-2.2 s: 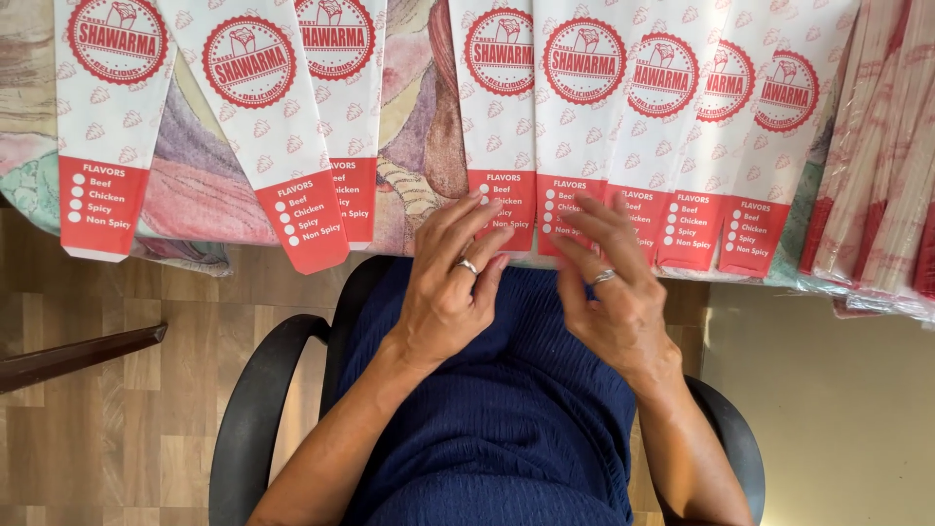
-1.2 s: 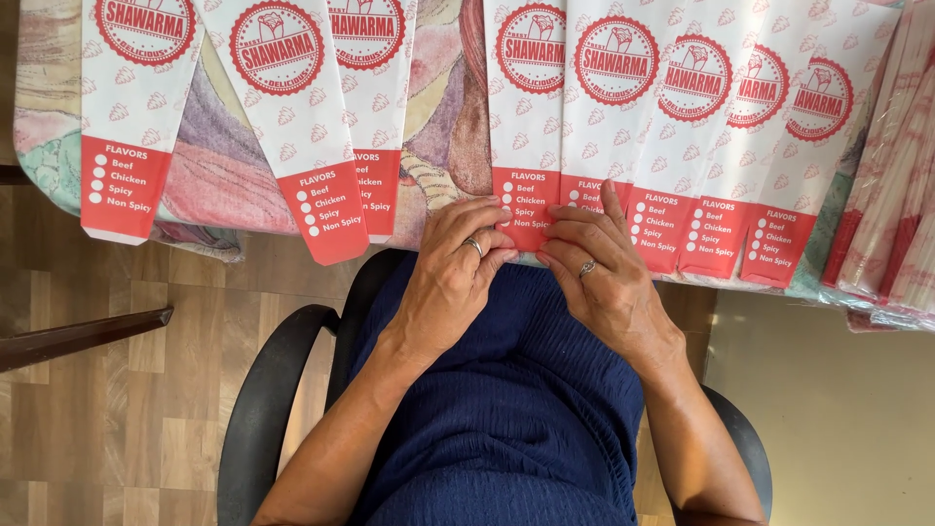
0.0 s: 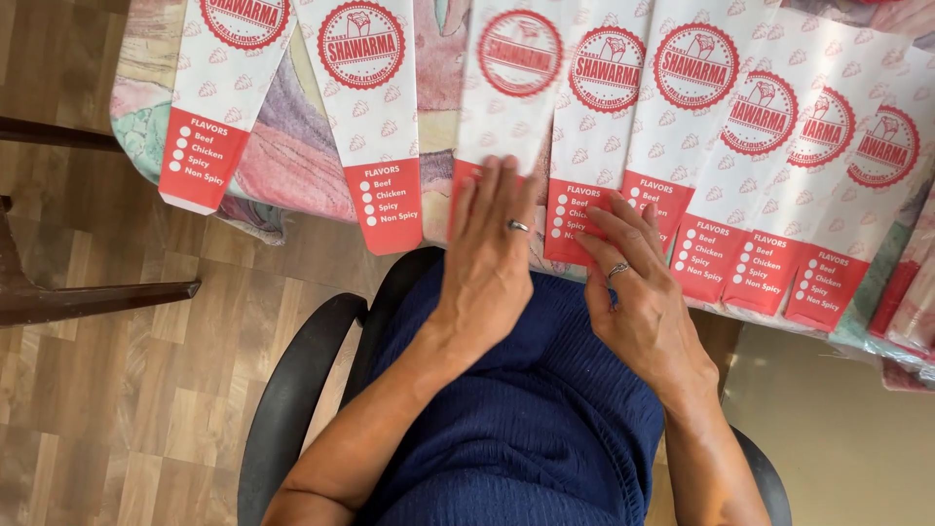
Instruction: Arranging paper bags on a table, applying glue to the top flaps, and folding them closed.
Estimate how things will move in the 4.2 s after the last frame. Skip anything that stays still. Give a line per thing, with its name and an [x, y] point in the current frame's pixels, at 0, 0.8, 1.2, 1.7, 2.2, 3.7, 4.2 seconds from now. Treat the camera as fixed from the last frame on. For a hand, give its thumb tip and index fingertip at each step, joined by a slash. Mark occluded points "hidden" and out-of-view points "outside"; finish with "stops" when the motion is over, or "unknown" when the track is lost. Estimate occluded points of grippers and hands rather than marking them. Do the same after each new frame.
white and red shawarma paper bag: [368, 94] [368, 94] [368, 94] [368, 94] [368, 94] [456, 92] [452, 91]
white and red shawarma paper bag: [507, 102] [524, 100] [524, 98] [528, 98] [530, 98] [537, 101] [537, 101]
left hand: [524, 225]/[530, 176] [488, 240]/[498, 216] [497, 254]/[496, 241] [493, 236]/[489, 232] [445, 215]/[470, 200] [500, 146]/[474, 108] [455, 159]/[465, 108]
right hand: [595, 264]/[577, 232] [635, 277]/[633, 256] [509, 261]/[518, 246] [509, 240]/[520, 242] [521, 241]/[516, 231] [527, 247]/[503, 216] [525, 248]/[497, 220]

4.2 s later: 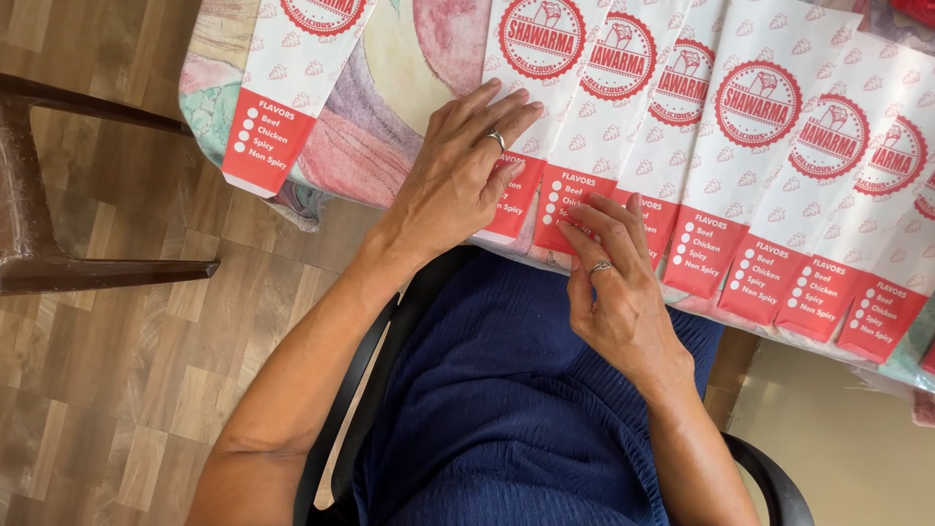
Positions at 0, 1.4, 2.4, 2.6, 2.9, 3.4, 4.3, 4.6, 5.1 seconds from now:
white and red shawarma paper bag: [299, 51] [299, 51] [447, 49] [445, 53] [448, 58] [452, 58] [445, 70] stops
left hand: [517, 156]/[536, 106] [439, 192]/[466, 189] [453, 147]/[425, 105] [396, 199]/[394, 178] [398, 209]/[399, 194] [402, 185]/[401, 181] [390, 182]/[400, 170] [415, 179]/[420, 164] [884, 313]/[892, 313]
right hand: [583, 251]/[560, 221] [505, 227]/[504, 224] [505, 224]/[490, 208] [438, 224]/[438, 202] [422, 217]/[430, 207] [429, 202]/[436, 201] outside unknown

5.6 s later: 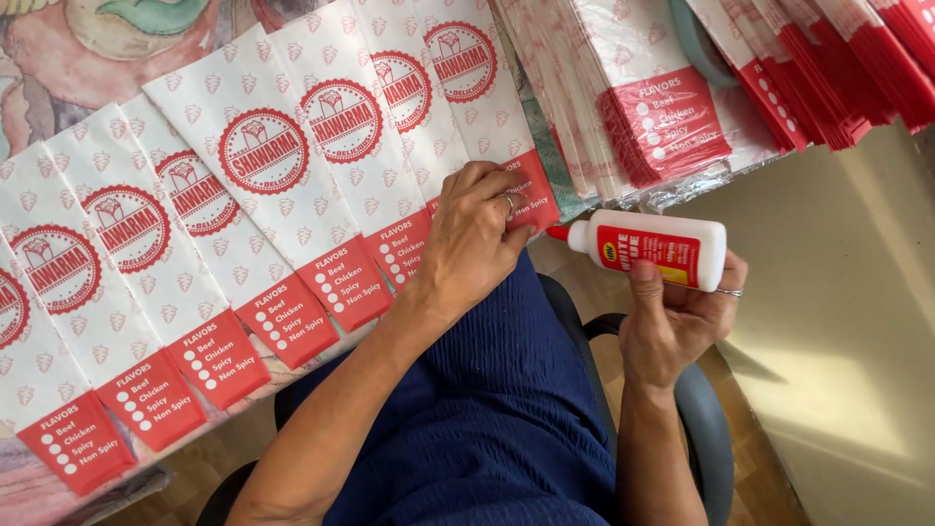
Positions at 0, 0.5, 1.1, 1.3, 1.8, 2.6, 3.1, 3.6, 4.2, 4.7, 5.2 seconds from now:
white glue bottle with red nozzle: [647, 248] [640, 239] [614, 248] [667, 240] [612, 248] [673, 247] [572, 260] [545, 272] [547, 266] [551, 269] [536, 275]
left hand: [530, 227]/[525, 206] [520, 247]/[524, 205] [523, 248]/[526, 205] [540, 245]/[526, 207] [500, 218]/[528, 199] [490, 212]/[517, 189] [476, 273]/[473, 200] [473, 281]/[470, 206] [454, 245]/[462, 198] [446, 240]/[465, 199] [417, 289]/[406, 229]
right hand: [647, 262]/[700, 246] [635, 251]/[684, 236] [614, 260]/[662, 244] [661, 251]/[710, 254] [613, 257]/[660, 250] [677, 259]/[715, 243] [566, 275]/[616, 250] [544, 285]/[594, 257] [548, 276]/[592, 253] [550, 276]/[598, 257] [532, 285]/[581, 259]

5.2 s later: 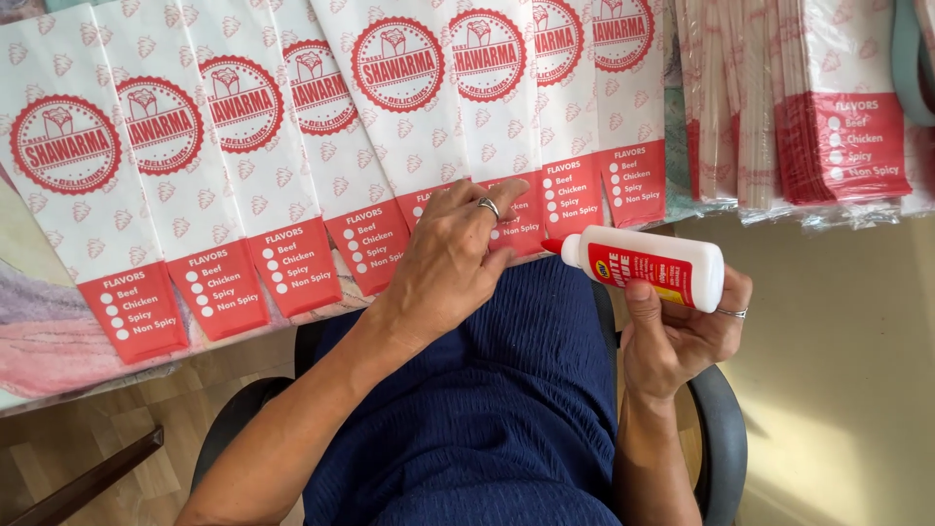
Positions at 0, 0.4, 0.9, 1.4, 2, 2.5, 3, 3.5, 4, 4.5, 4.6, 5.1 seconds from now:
white glue bottle with red nozzle: [641, 266] [596, 273] [614, 268] [611, 270] [589, 270] [624, 268] [529, 269] [525, 270] [542, 267] [582, 259] [583, 258] [477, 275]
left hand: [506, 250]/[523, 186] [502, 272]/[518, 188] [512, 267]/[518, 189] [506, 245]/[507, 190] [492, 232]/[514, 185] [424, 230]/[439, 178] [443, 278]/[437, 193] [445, 278]/[437, 197] [430, 258]/[432, 191] [412, 242]/[424, 200] [399, 239]/[399, 199] [388, 295]/[366, 219]
right hand: [636, 275]/[695, 262] [592, 285]/[646, 266] [609, 282]/[664, 266] [604, 283]/[660, 265] [588, 277]/[640, 262] [623, 285]/[673, 278] [532, 284]/[578, 252] [529, 283]/[574, 255] [541, 284]/[594, 260] [584, 276]/[627, 266] [582, 280]/[626, 272] [478, 293]/[521, 258]

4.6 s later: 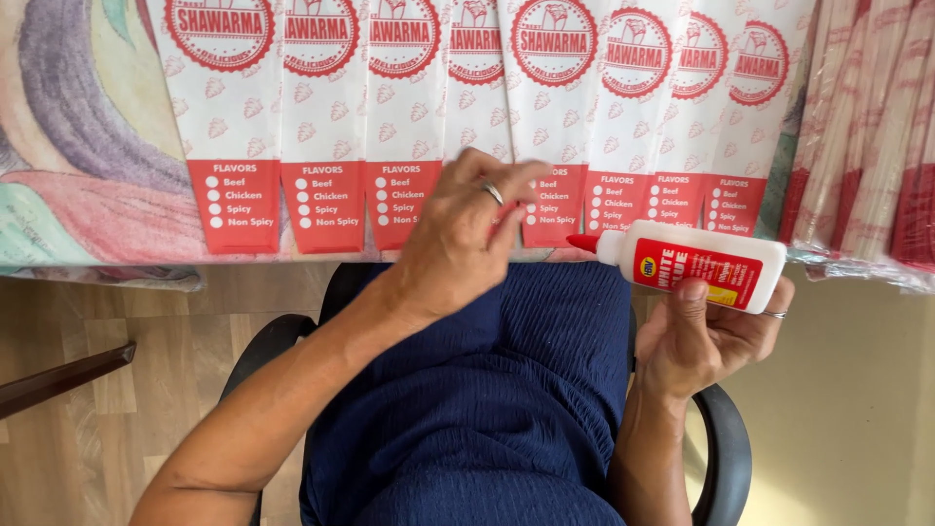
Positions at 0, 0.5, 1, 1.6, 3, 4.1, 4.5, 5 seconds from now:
white glue bottle with red nozzle: [692, 266] [578, 259] [570, 259] [593, 261] [529, 246] [544, 240] [477, 240] [472, 238]
left hand: [517, 205]/[543, 164] [477, 258]/[495, 176] [470, 261]/[486, 177] [476, 245]/[483, 184] [396, 249]/[400, 171] [398, 245]/[389, 170] [373, 235]/[384, 169] [359, 241]/[393, 167]
right hand: [692, 285]/[729, 289] [575, 276]/[627, 253] [573, 275]/[627, 252] [595, 279]/[649, 254] [530, 265]/[584, 246] [541, 256]/[594, 247] [484, 258]/[534, 228] [480, 257]/[531, 227]

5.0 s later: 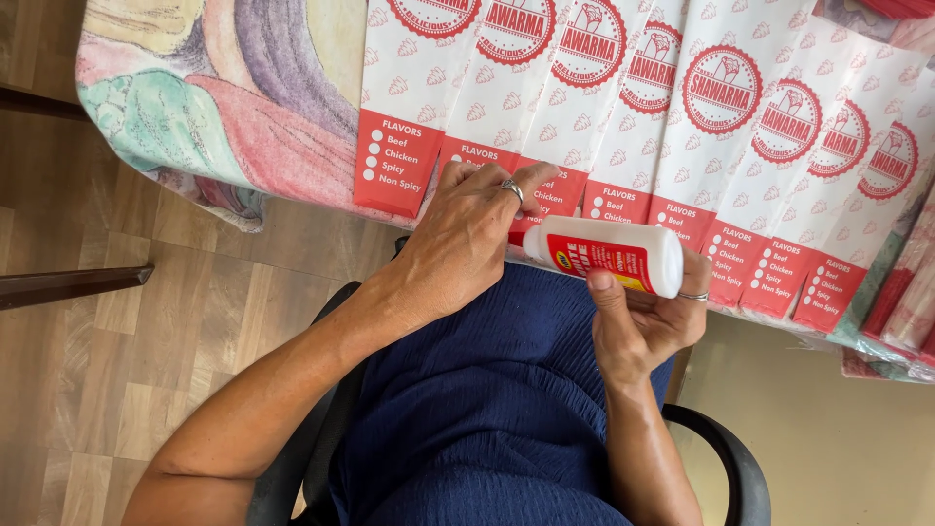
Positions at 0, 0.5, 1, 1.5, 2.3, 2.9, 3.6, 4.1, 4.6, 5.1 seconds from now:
white glue bottle with red nozzle: [600, 253] [654, 262] [534, 225] [541, 226] [564, 230] [573, 234] [483, 202] [492, 195] [530, 203] [485, 199]
left hand: [488, 227]/[555, 167] [467, 194]/[494, 134] [434, 233]/[469, 140] [453, 242]/[466, 140] [432, 207]/[463, 136] [419, 209]/[469, 140] [350, 210]/[355, 111] [342, 220]/[345, 105] [368, 204]/[348, 111] [345, 203]/[343, 106]
right hand: [606, 273]/[664, 257] [657, 282]/[741, 270] [540, 243]/[595, 214] [549, 245]/[602, 218] [564, 247]/[617, 230] [576, 250]/[630, 233] [482, 219]/[531, 185] [494, 212]/[542, 188] [528, 219]/[584, 201] [485, 217]/[538, 188]

